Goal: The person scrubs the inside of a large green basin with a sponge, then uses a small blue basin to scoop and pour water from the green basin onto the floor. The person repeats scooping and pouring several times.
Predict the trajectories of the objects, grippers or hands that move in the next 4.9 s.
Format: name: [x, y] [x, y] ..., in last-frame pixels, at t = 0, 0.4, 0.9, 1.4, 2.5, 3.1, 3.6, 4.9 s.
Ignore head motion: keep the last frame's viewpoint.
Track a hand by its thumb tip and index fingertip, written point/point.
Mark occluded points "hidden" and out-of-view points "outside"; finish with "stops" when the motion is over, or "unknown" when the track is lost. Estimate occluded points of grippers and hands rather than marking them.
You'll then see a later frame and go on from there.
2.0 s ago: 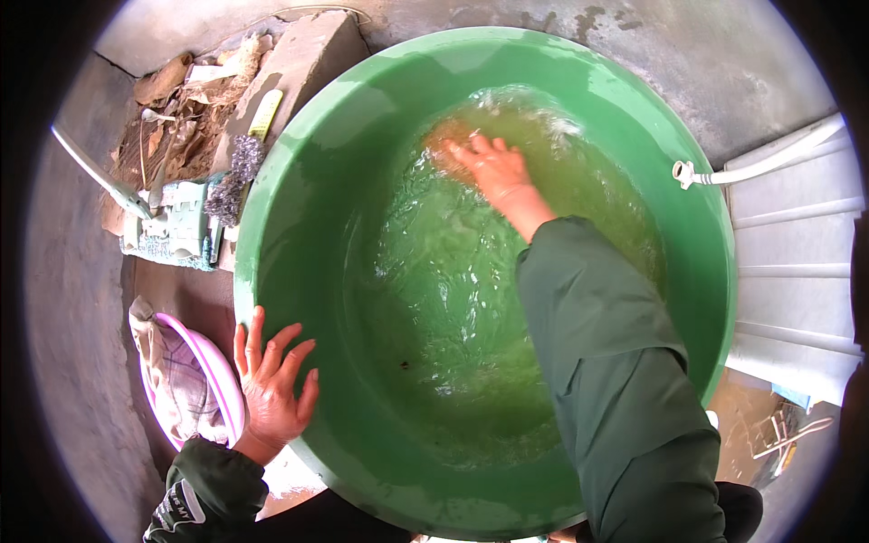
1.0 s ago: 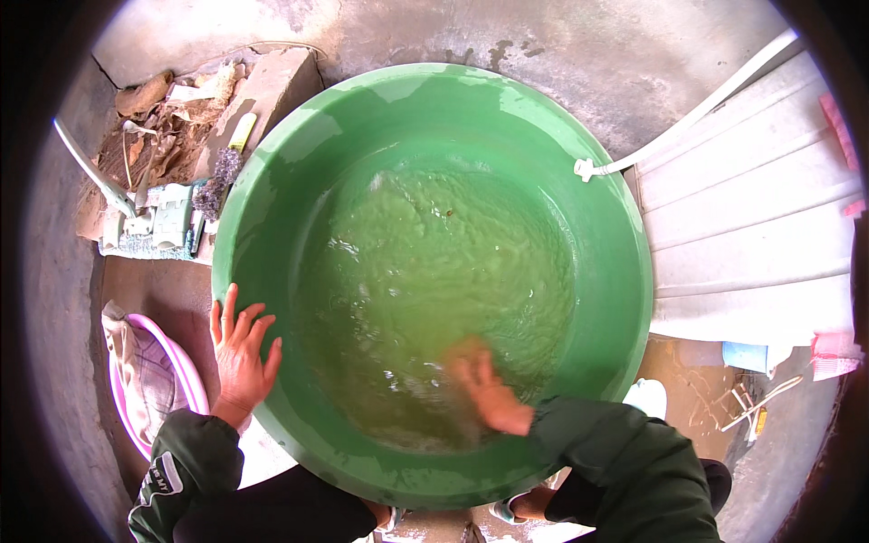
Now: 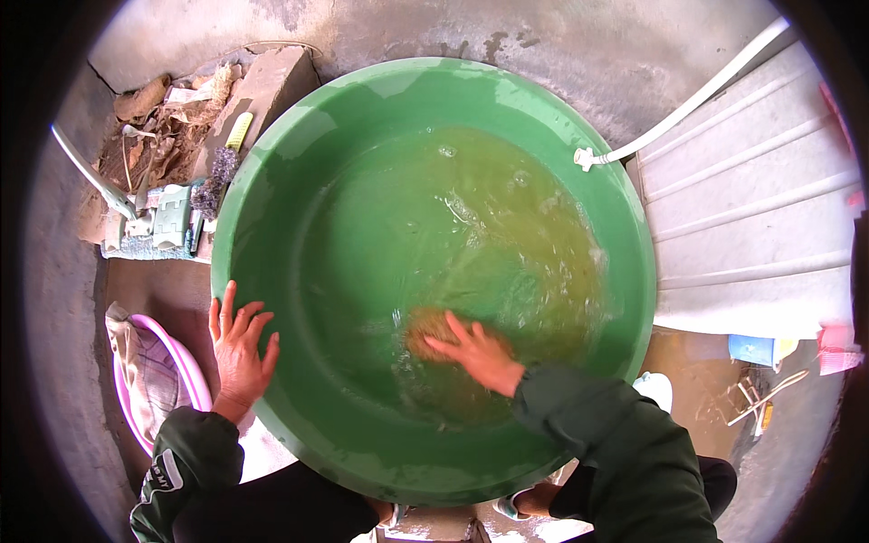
tan loofah sponge: [437, 335] [523, 288] [406, 210] [390, 358] [261, 252] [448, 88] [558, 205] [573, 318]
right hand: [478, 354]/[433, 340] [534, 299]/[517, 267] [420, 235]/[402, 207] [423, 378]/[381, 362] [271, 286]/[261, 244] [454, 86]/[454, 71] [558, 225]/[548, 195] [560, 324]/[561, 323]

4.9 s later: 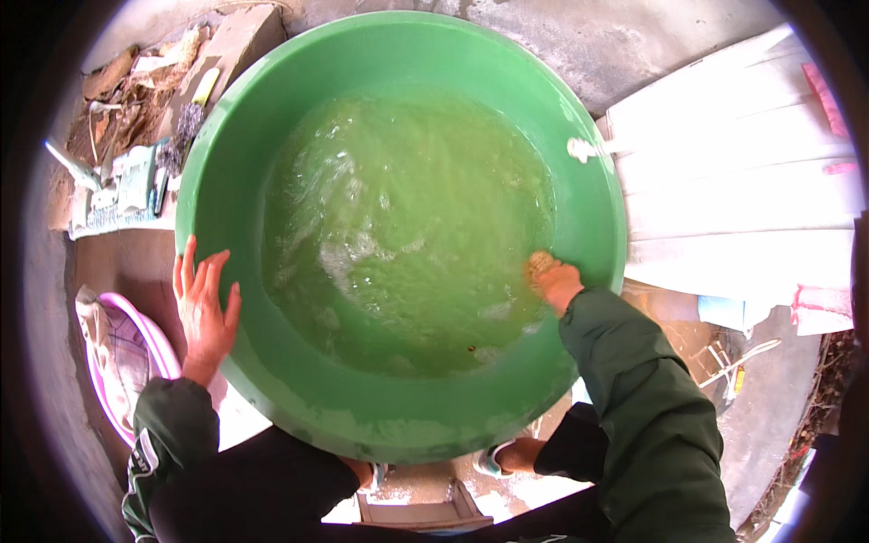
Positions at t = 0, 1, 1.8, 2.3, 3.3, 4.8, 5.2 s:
tan loofah sponge: [542, 270] [567, 315] [228, 298] [342, 366] [438, 201] [526, 280] [554, 243]
left hand: [228, 287]/[223, 252] [225, 278]/[219, 248] [184, 264]/[203, 230] [233, 285]/[223, 246] [244, 293]/[227, 254] [241, 289]/[226, 257] unknown
right hand: [529, 276]/[530, 275] [585, 329]/[557, 315] [221, 300]/[241, 248] [340, 373]/[316, 353] [439, 214]/[426, 190] [521, 287]/[519, 253] [562, 256]/[572, 218]

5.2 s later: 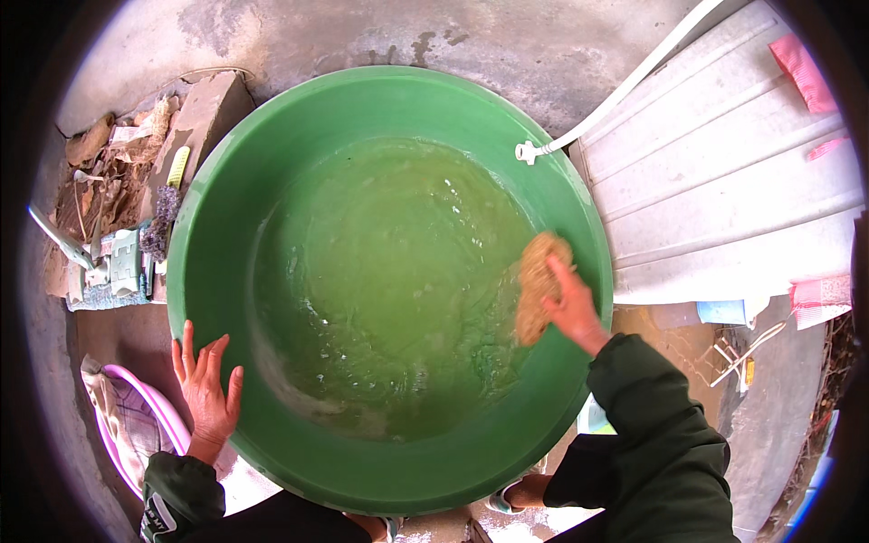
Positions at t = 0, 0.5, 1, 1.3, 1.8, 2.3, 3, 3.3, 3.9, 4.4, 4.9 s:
tan loofah sponge: [539, 285] [555, 180] [570, 187] [577, 199] [501, 265] [359, 310] [463, 375] [445, 356] [480, 210] [378, 297] [288, 222]
right hand: [549, 297]/[554, 258] [557, 182]/[569, 148] [577, 195]/[588, 158] [585, 211]/[588, 176] [501, 261]/[505, 229] [394, 328]/[357, 311] [469, 377]/[448, 355] [460, 353]/[437, 326] [499, 240]/[489, 223] [399, 288]/[393, 274] [328, 231]/[341, 167]

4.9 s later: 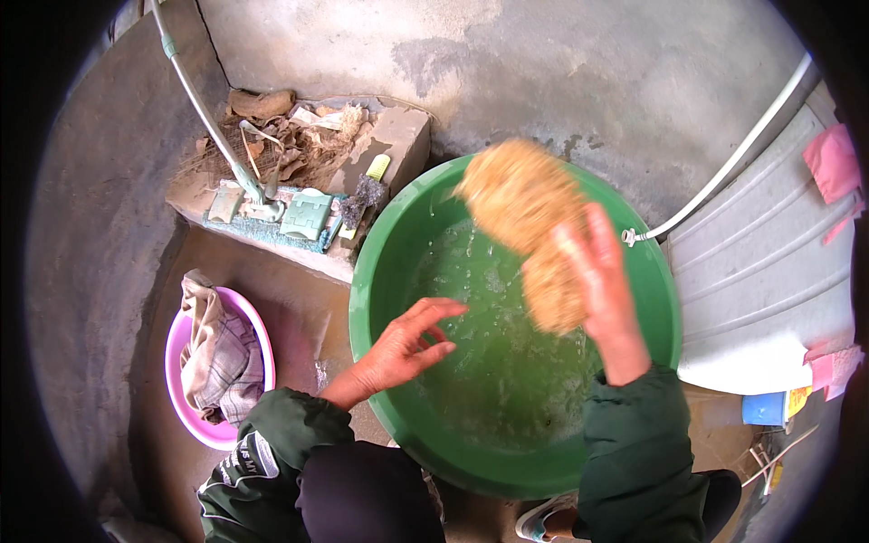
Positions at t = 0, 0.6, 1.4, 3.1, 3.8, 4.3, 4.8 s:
tan loofah sponge: [532, 231] [568, 217] [557, 297] [512, 288] [527, 235] [515, 251] [461, 226]
yellow scrub brush: [376, 171] [376, 171] [376, 171] [376, 171] [364, 195] [366, 190] [354, 217]
steel wool scourer: [361, 201] [361, 201] [364, 184] [356, 175] stops
left hand: [446, 351]/[461, 315] [399, 320]/[391, 280] [351, 210]/[361, 194] [371, 271]/[367, 245] [361, 236]/[350, 227] [368, 244]/[363, 223] [394, 307]/[386, 272]
right hand: [564, 239]/[561, 215] [602, 230]/[594, 211] [571, 293]/[567, 286] [522, 281]/[525, 268] [541, 231]/[545, 209] [523, 247]/[525, 236] [462, 222]/[468, 205]

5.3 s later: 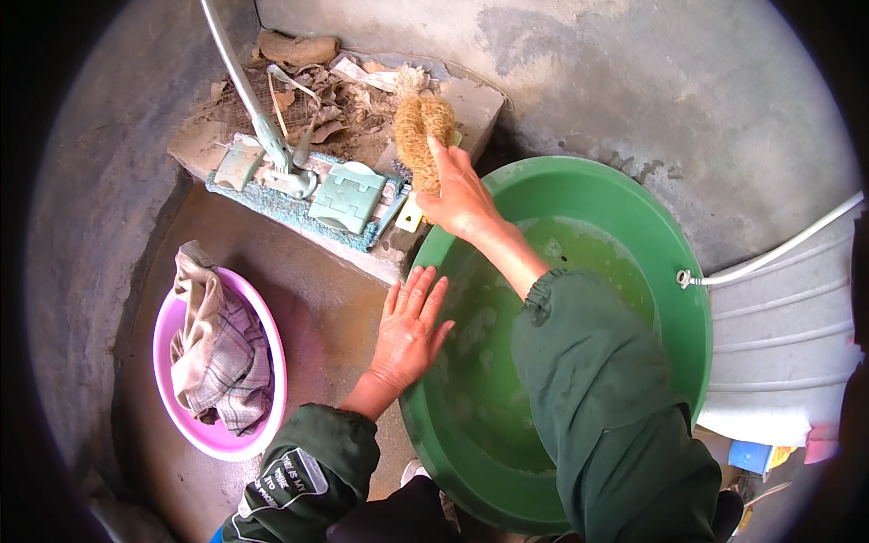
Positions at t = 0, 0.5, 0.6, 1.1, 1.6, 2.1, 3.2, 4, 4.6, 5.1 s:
white brush with dark bristles: hidden hidden hidden hidden [661, 506] [630, 486] [669, 495] [638, 453] [622, 457] [593, 444]
left hand: [446, 324]/[442, 279] [443, 321]/[440, 278] [440, 321]/[440, 278] [427, 309]/[422, 269] [370, 278]/[349, 250] [384, 358]/[386, 334] [647, 504]/[663, 469] outside outside [538, 511]/[534, 483]
right hand: [417, 190]/[441, 132] [464, 226]/[472, 187] [499, 259]/[500, 221] [562, 485]/[560, 464] [695, 488]/[697, 478] [633, 500]/[642, 490] outside/[688, 505] [656, 490]/[646, 479] [652, 508]/[655, 471] [612, 490]/[623, 474]

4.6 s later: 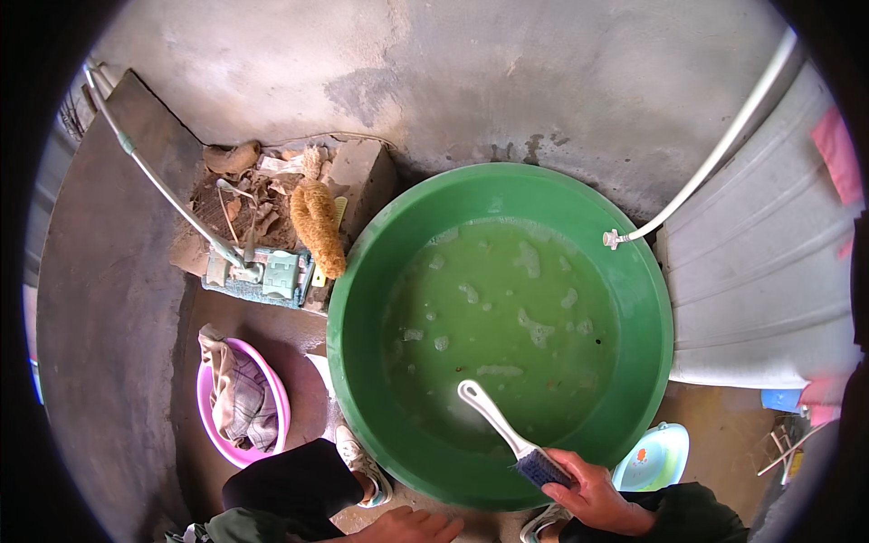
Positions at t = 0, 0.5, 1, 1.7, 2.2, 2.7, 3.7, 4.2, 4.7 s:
small light blue basin: [652, 459] [652, 459] [652, 459] [652, 459] [652, 459] [652, 459] [652, 459] [655, 462] [695, 475]
white brush with dark bristles: [515, 438] [509, 425] outside hidden hidden hidden hidden hidden hidden
left hand: outside/[459, 527] [428, 481]/[424, 458] outside/[376, 523] [374, 489]/[402, 480] [369, 502]/[383, 481] outside/[373, 528] [469, 504]/[483, 482] [414, 408]/[430, 388] [329, 353]/[320, 342]
right hand: [545, 491]/[548, 454] [528, 469]/[544, 454] outside unknown

